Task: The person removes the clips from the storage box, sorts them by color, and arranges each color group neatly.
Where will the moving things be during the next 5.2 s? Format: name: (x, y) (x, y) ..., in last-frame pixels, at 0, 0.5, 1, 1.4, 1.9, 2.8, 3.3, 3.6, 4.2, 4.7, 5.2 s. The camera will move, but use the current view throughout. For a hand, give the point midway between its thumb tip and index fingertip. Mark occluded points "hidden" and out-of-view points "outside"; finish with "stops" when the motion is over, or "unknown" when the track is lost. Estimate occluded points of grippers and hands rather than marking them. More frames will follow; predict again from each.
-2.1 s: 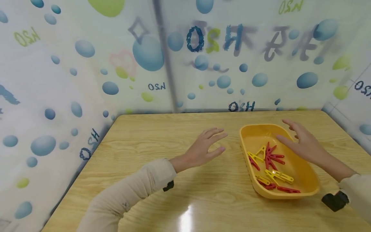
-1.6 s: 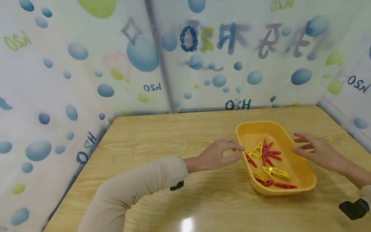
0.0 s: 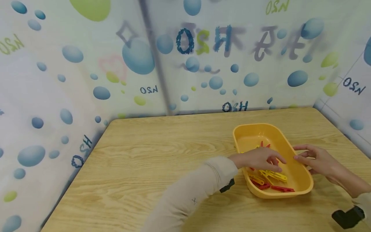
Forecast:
yellow clothes clip: (278, 177) (278, 177) (280, 174) (279, 174) (278, 176) (276, 169) (252, 160) (233, 158) (221, 153) (227, 153) (227, 153)
left hand: (280, 168) (284, 175) (279, 175) (277, 177) (275, 177) (276, 171) (254, 162) (235, 160) (222, 155) (226, 154) (222, 151)

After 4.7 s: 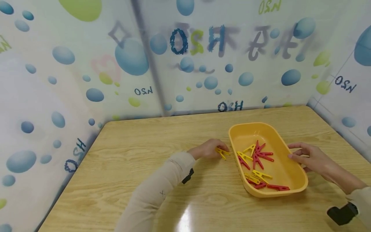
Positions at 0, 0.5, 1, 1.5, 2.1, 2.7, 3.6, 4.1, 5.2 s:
left hand: (222, 154) (218, 151) (216, 149) (218, 149) (217, 149) (216, 147) (254, 140) (258, 144) (253, 151)

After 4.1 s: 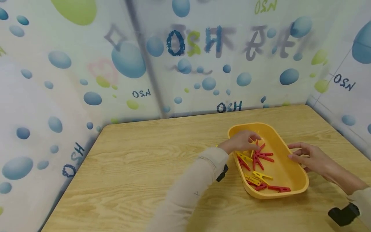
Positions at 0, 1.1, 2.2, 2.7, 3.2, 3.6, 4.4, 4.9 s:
yellow clothes clip: (252, 153) (255, 152) (255, 150) (252, 147) (236, 144) (215, 145) (208, 153) (208, 153)
left hand: (257, 145) (253, 152) (254, 149) (250, 145) (235, 145) (213, 143) (206, 151) (206, 151)

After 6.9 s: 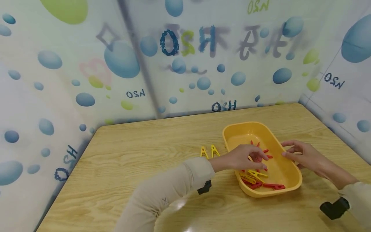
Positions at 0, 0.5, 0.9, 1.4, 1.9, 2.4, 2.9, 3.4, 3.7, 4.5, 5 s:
yellow clothes clip: (257, 175) (257, 175) (257, 175) (259, 175) (259, 175) (258, 175) (259, 176) (258, 176) (259, 171) (236, 162) (201, 161)
left hand: (263, 164) (263, 170) (264, 173) (262, 178) (261, 177) (261, 178) (259, 178) (258, 177) (259, 173) (238, 163) (203, 161)

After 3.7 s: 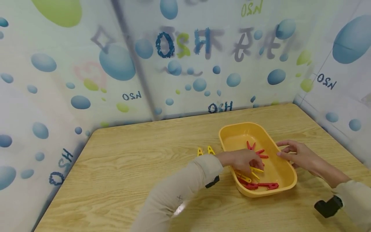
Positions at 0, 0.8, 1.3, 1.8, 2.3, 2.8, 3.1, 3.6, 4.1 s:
yellow clothes clip: (255, 171) (232, 163) (198, 162) (184, 158) (184, 157) (186, 158) (187, 157) stops
left hand: (255, 173) (234, 164) (199, 162) (185, 158) (184, 156) (182, 157) (184, 156) (186, 153) (186, 153)

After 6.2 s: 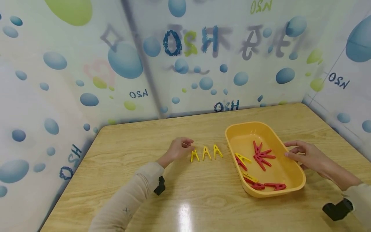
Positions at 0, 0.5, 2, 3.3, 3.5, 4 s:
yellow clothes clip: (242, 159) (242, 159) (241, 160) (254, 163) stops
left hand: (191, 146) (223, 144) (249, 161) (251, 159) (252, 155) (253, 158)

